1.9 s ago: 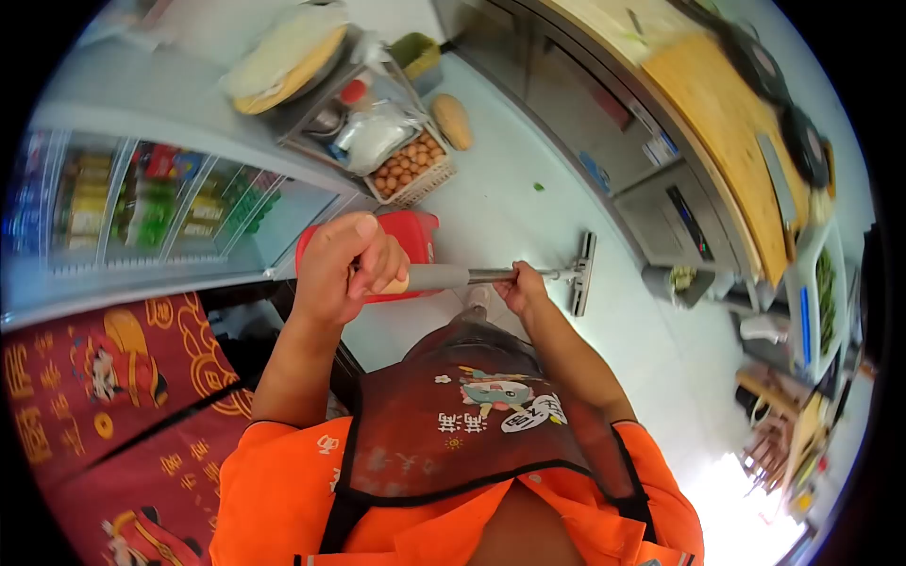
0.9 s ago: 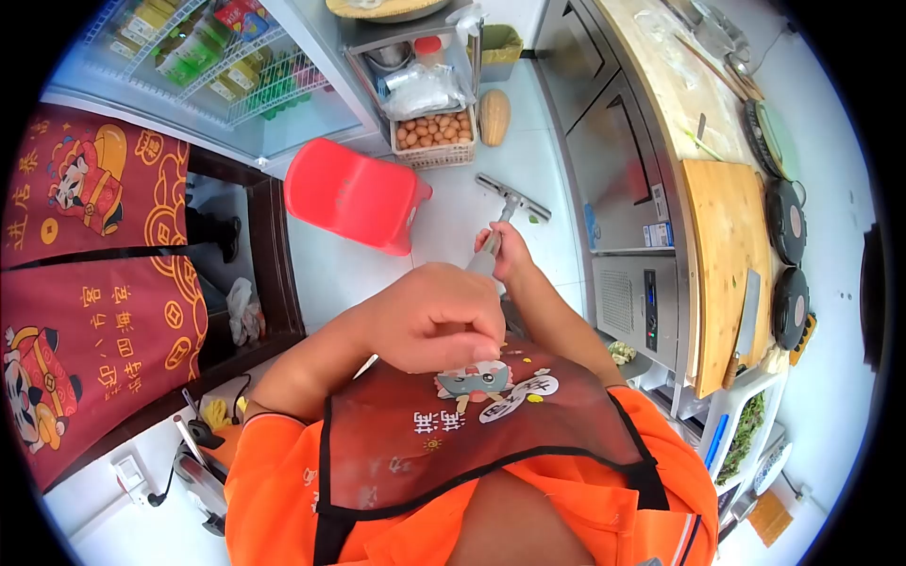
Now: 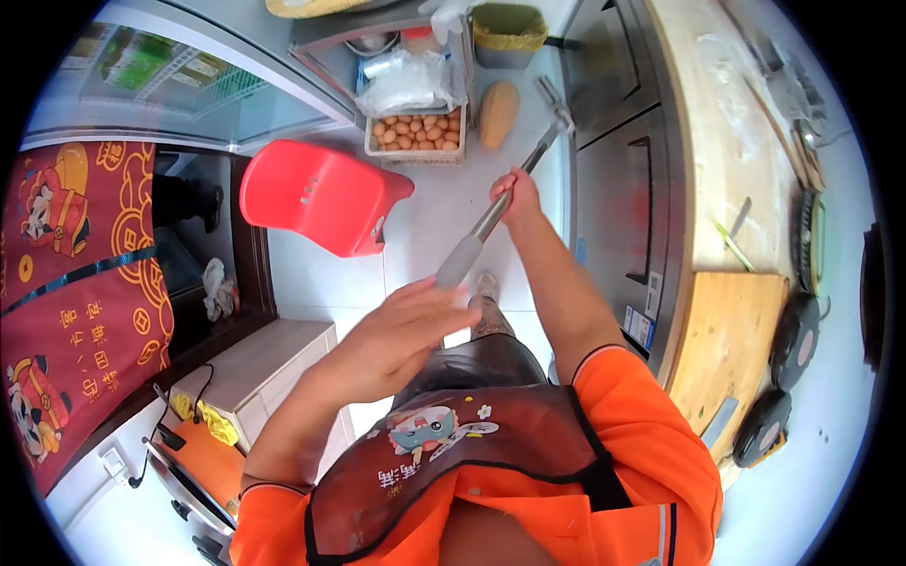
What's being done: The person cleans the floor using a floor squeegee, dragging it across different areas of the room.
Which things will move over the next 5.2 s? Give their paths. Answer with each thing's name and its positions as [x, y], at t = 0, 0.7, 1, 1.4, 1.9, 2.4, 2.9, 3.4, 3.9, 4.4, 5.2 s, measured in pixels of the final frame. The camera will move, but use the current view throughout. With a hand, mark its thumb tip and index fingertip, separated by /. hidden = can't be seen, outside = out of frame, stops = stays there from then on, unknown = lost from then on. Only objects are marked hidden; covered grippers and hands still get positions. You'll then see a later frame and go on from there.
long-handled gray floor squeegee: [501, 207] [479, 287] [433, 372] [501, 295] [457, 375] [499, 307] [486, 328] [519, 258] [423, 432] [409, 451] [299, 385]
left hand: [437, 344]/[464, 317] [406, 423]/[407, 433] [348, 516]/[354, 516] [443, 430]/[444, 441] [381, 518]/[382, 520] [441, 439]/[448, 456] [419, 465]/[414, 479] [482, 362]/[488, 380] [368, 540]/[372, 544] [299, 511]/[304, 510] [181, 438]/[187, 444]
right hand: [511, 169]/[514, 179] [470, 316]/[473, 313] [409, 403]/[416, 403] [495, 312]/[500, 307] [431, 414]/[435, 412] [491, 329]/[495, 326] [466, 355]/[471, 356] [515, 258]/[520, 260] [412, 427]/[417, 432] [439, 398]/[437, 398] [331, 347]/[326, 351]

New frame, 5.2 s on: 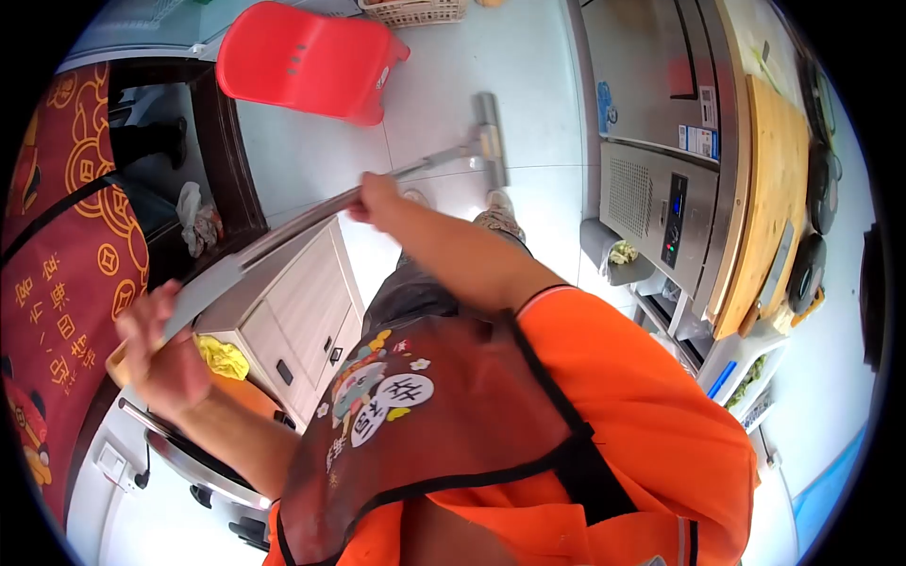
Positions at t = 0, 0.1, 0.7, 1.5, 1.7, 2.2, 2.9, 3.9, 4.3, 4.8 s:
long-handled gray floor squeegee: [340, 202] [307, 209] [503, 182] [475, 190] [389, 223] [464, 179] [375, 203] [275, 176] [448, 82] [445, 147]
left hand: [133, 325]/[147, 340] [100, 359]/[116, 373] [389, 253]/[381, 252] [349, 298]/[344, 298] [215, 364]/[232, 371] [327, 300]/[332, 295] [160, 408]/[176, 400] [75, 363]/[87, 358] [283, 232]/[300, 206] [315, 308]/[338, 310]
right hand: [365, 178]/[358, 186] [330, 182]/[324, 190] [517, 153]/[515, 156] [486, 165]/[484, 168] [400, 197]/[397, 203] [464, 186]/[470, 175] [352, 203]/[349, 209] [307, 156]/[306, 161] [464, 71]/[464, 76] [409, 180]/[418, 182]

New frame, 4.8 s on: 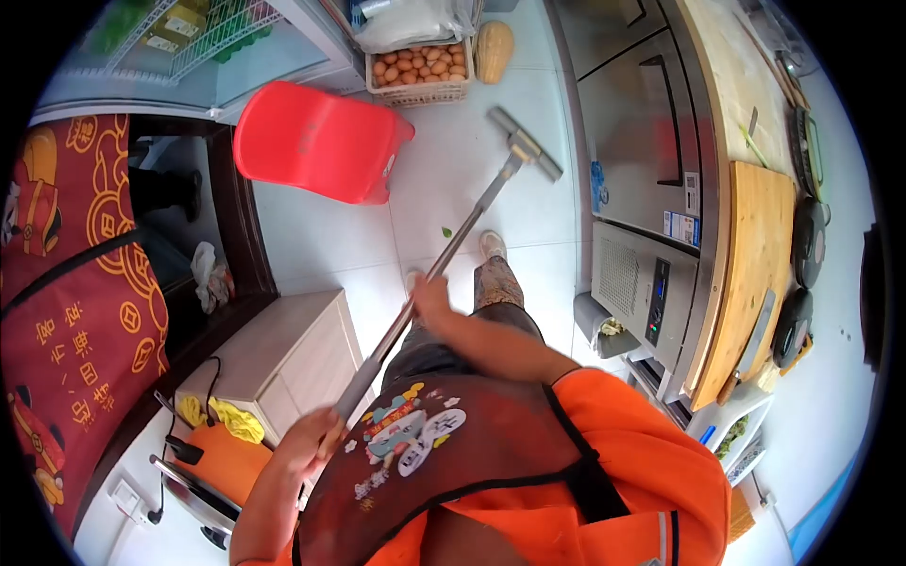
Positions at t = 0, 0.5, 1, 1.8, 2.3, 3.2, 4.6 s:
long-handled gray floor squeegee: [443, 260] [501, 157] [486, 161] [502, 121] [507, 145] [518, 72] [489, 214]
left hand: [335, 411]/[352, 410] [414, 278]/[432, 305] [383, 285]/[406, 308] [436, 236]/[435, 253] [442, 265]/[451, 284] [470, 149]/[475, 171] [405, 361]/[419, 378]
right hand: [412, 279]/[419, 281] [473, 199]/[479, 198] [460, 206]/[465, 206] [488, 143]/[492, 151] [494, 197]/[495, 184] [501, 96]/[506, 103] [479, 262]/[477, 253]

